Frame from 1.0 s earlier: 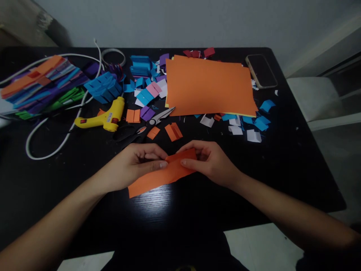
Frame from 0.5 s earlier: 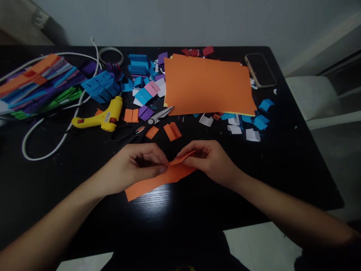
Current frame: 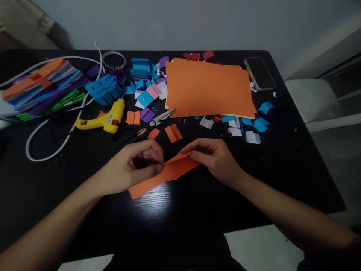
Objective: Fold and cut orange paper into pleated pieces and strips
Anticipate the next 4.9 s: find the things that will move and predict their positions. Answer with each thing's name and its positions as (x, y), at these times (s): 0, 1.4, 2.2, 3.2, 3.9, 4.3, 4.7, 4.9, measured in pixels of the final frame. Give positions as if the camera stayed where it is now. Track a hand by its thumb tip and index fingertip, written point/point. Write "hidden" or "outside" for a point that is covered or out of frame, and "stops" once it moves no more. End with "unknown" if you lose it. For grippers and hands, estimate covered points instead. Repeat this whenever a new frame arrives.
folded orange paper strip: (167, 172) (168, 182) (176, 163) (176, 175) stops
left hand: (165, 167)/(162, 165) (175, 171)/(171, 178) (175, 161)/(171, 160) (165, 164)/(174, 165) (172, 164)/(173, 161) (172, 164)/(174, 160) (172, 161)/(176, 159) (171, 160)/(175, 160)
right hand: (188, 154)/(181, 153) (174, 166)/(177, 166) (176, 161)/(179, 153) (177, 165)/(179, 157) (177, 163)/(176, 160) stops

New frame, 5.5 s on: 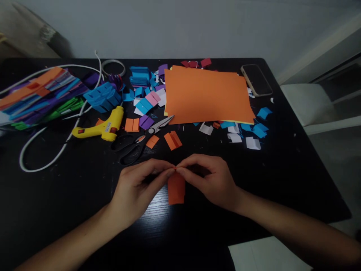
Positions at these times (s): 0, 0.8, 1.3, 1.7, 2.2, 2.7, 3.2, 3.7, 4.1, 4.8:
folded orange paper strip: (177, 187) (179, 184) (179, 185) (179, 179) (174, 179) (173, 170) (172, 169) (169, 166) (168, 168) (169, 170)
left hand: (171, 171)/(175, 170) (170, 168)/(174, 168) (171, 169)/(175, 170) (175, 170)/(176, 162) (177, 171)/(178, 167) (171, 166)/(174, 163) (170, 166)/(172, 161) (168, 161)/(169, 158) (171, 163)/(170, 158) (171, 164)/(172, 160)
right hand: (178, 171)/(176, 172) (178, 170)/(177, 167) (177, 171)/(175, 169) (181, 163)/(179, 164) (180, 164)/(179, 167) (181, 162)/(179, 158) (180, 162)/(181, 159) (179, 167)/(179, 162) stops

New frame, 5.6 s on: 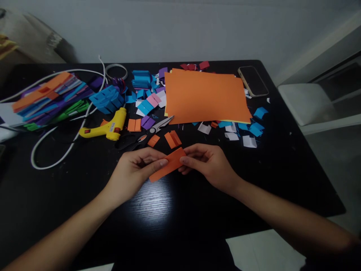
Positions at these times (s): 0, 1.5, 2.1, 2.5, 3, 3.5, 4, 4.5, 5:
folded orange paper strip: (169, 164) (174, 164) (170, 156) (168, 162) (168, 171) (171, 176) stops
left hand: (170, 162)/(169, 161) (167, 169)/(170, 156) (161, 156)/(148, 130) (170, 163)/(158, 139) (166, 167)/(168, 165) (168, 172)/(174, 174) (170, 167)/(172, 167) stops
right hand: (179, 162)/(179, 156) (181, 167)/(176, 154) (177, 169)/(178, 150) (173, 175)/(176, 161) (175, 170)/(171, 163) (173, 175)/(174, 169) (175, 173)/(172, 166) (174, 177)/(175, 164) (174, 177)/(175, 164)

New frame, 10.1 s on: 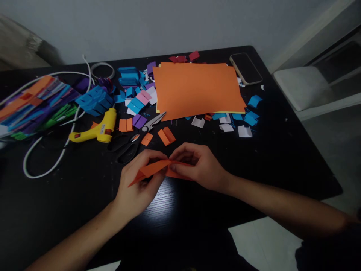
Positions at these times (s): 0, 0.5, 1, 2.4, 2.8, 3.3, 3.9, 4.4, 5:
folded orange paper strip: (166, 166) (166, 169) (164, 175) stops
left hand: (163, 165)/(167, 160) (159, 172)/(169, 159) (137, 155)/(158, 155) (166, 164)/(166, 161) (167, 165)/(167, 163) (170, 164)/(169, 164) (170, 165)/(168, 166) (167, 164)/(167, 166) (169, 164)/(168, 163)
right hand: (167, 170)/(170, 161) (173, 163)/(172, 157) (174, 163)/(169, 163) (171, 167)/(168, 164) (169, 165)/(167, 166) (171, 163)/(167, 166) (168, 167)/(168, 167) (171, 169)/(168, 167) (171, 169)/(167, 168)

